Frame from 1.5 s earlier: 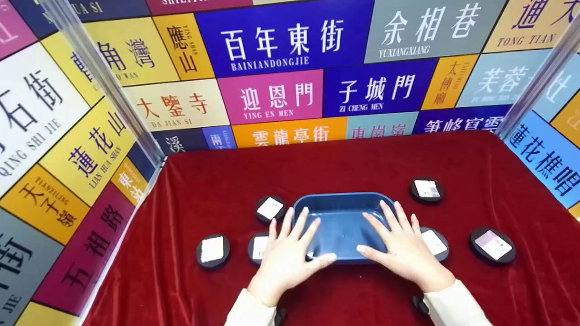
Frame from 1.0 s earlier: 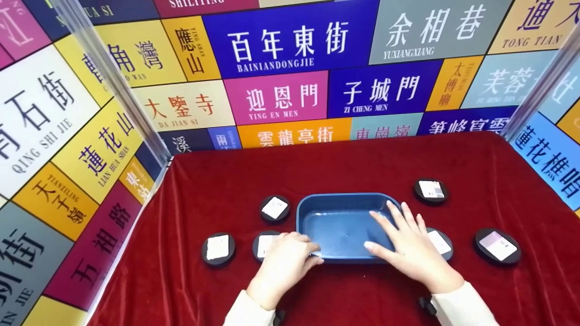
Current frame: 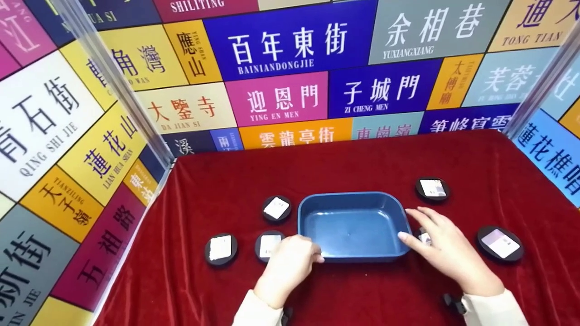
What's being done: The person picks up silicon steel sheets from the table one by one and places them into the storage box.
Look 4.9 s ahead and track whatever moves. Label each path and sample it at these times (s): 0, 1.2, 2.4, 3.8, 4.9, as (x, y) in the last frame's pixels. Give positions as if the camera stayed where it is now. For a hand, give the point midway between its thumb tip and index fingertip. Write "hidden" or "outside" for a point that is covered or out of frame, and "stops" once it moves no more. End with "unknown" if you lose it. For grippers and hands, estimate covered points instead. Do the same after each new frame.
right hand: (407, 220) (422, 230) (426, 232) (431, 229) (427, 223)

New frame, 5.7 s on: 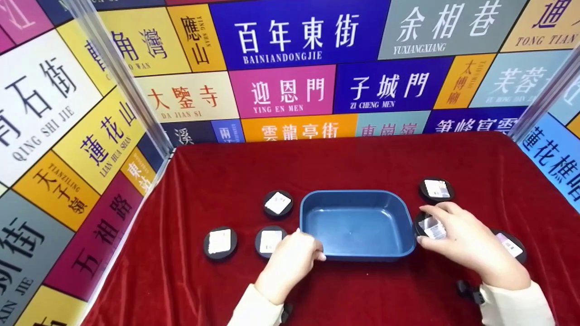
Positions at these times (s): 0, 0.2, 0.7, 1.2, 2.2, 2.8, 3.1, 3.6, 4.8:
round black case with white label: (432, 227) (426, 226) (410, 225) (401, 225) (383, 219) (371, 215) (366, 214) (358, 213) (338, 215)
right hand: (425, 219) (420, 218) (405, 217) (395, 217) (377, 213) (365, 210) (360, 210) (351, 210) (334, 213)

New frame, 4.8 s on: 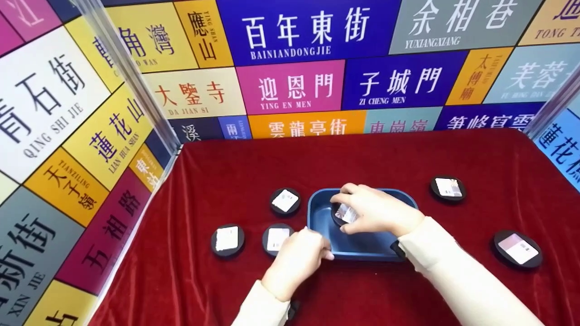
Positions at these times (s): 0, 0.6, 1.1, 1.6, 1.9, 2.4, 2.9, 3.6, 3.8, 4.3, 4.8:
round black case with white label: (347, 214) (339, 216) (335, 217) (334, 218) (332, 219) (330, 223) (330, 224) (332, 225) stops
right hand: (342, 211) (335, 213) (331, 215) (329, 216) (328, 218) (328, 221) (328, 222) (329, 221) (331, 219) (338, 215) (344, 209)

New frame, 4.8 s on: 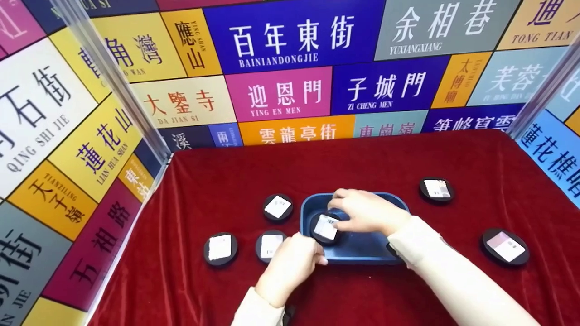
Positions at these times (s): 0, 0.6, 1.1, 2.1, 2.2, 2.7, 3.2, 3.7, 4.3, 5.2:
right hand: (336, 213) (344, 210) (353, 206) (372, 204) (374, 204) (383, 203) (390, 206) (395, 208) (400, 211) (408, 215)

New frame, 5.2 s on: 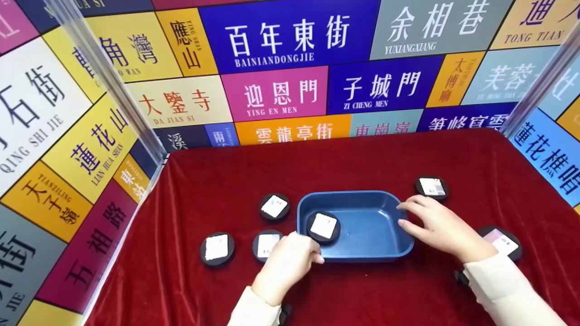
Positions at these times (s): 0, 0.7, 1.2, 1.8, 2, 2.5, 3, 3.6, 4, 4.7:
right hand: (404, 213) (407, 214) (413, 215) (419, 217) (426, 218) (438, 221) (451, 222) (460, 223) (464, 224) (471, 226)

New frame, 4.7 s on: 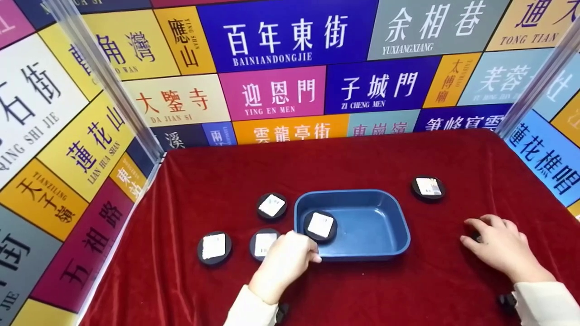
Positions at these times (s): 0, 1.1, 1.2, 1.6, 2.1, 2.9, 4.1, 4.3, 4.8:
round black case with pink-white label: (495, 243) (494, 242) (494, 241) (495, 242) (493, 240) (482, 233) (462, 223) (459, 222) (452, 215)
right hand: (466, 225) (474, 228) (474, 228) (476, 229) (473, 227) (464, 220) (447, 214) (445, 212) (439, 207)

